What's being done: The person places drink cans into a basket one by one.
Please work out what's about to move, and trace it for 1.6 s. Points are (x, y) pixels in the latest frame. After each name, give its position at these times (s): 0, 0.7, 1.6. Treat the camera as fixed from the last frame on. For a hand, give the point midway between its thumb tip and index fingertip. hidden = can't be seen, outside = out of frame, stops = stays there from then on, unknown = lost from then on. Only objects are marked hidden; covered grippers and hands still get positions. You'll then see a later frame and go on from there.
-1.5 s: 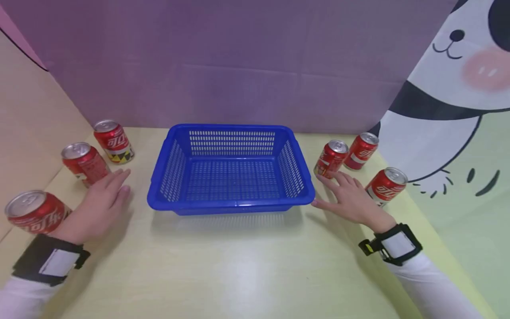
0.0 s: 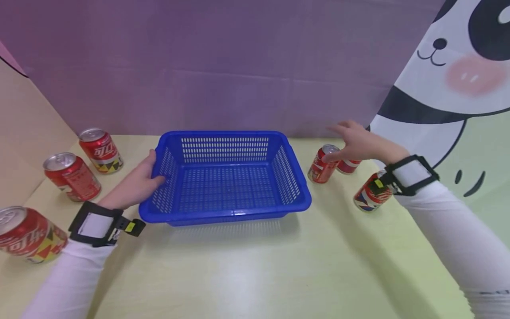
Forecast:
red cola can: (324, 164) (322, 164) (308, 111)
right hand: (324, 144) (316, 166) (304, 116)

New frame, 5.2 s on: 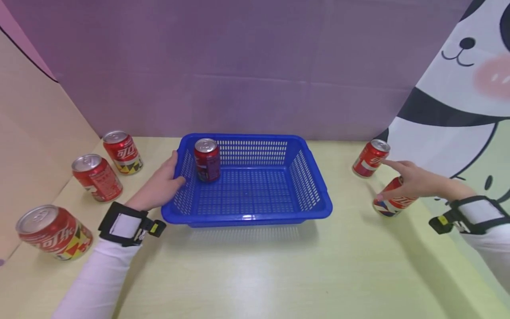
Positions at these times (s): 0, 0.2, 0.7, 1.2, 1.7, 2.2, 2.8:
red cola can with blue pattern: (395, 197) (395, 197) (395, 197) (394, 196) (393, 196) (393, 195) (322, 130)
right hand: (381, 178) (380, 179) (380, 181) (384, 198) (383, 197) (383, 196) (318, 135)

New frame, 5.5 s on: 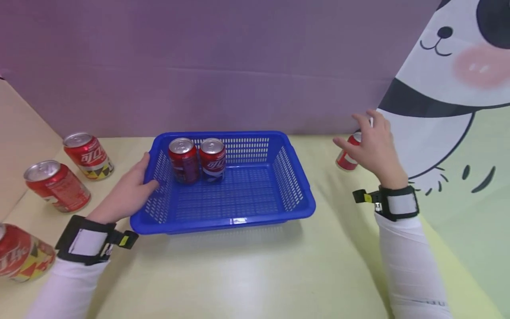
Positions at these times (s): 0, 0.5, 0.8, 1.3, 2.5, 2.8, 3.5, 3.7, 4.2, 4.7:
red cola can with white stripe: (351, 152) (351, 152) (351, 152) (351, 152) (351, 151) (351, 151) (351, 152) (352, 152) (351, 137) (305, 114)
right hand: (346, 128) (350, 130) (345, 129) (341, 133) (343, 148) (343, 149) (345, 150) (344, 151) (344, 134) (301, 110)

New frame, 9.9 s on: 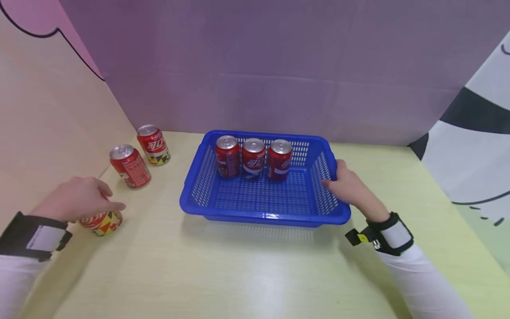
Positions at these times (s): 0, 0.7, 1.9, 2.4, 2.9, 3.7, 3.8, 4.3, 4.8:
red cola can with yellow pattern: (96, 215) (97, 216) (154, 154) (210, 170) (214, 172) (221, 177) (221, 177) stops
left hand: (122, 199) (117, 208) (168, 164) (222, 175) (228, 179) (233, 186) (233, 187) (235, 185) (238, 183)

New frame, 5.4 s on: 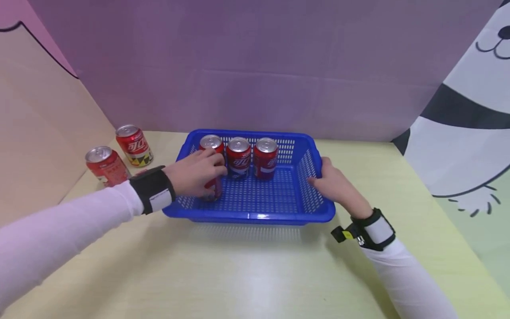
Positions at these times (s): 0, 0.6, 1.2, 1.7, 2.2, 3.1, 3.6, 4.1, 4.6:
red cola can: (108, 167) (108, 167) (108, 167) (108, 167) (114, 171) (123, 172) (127, 177) hidden (236, 162)
left hand: (224, 184) (149, 129) (120, 137) (129, 152) (124, 166) (124, 165) (129, 171) (160, 136) (241, 162)

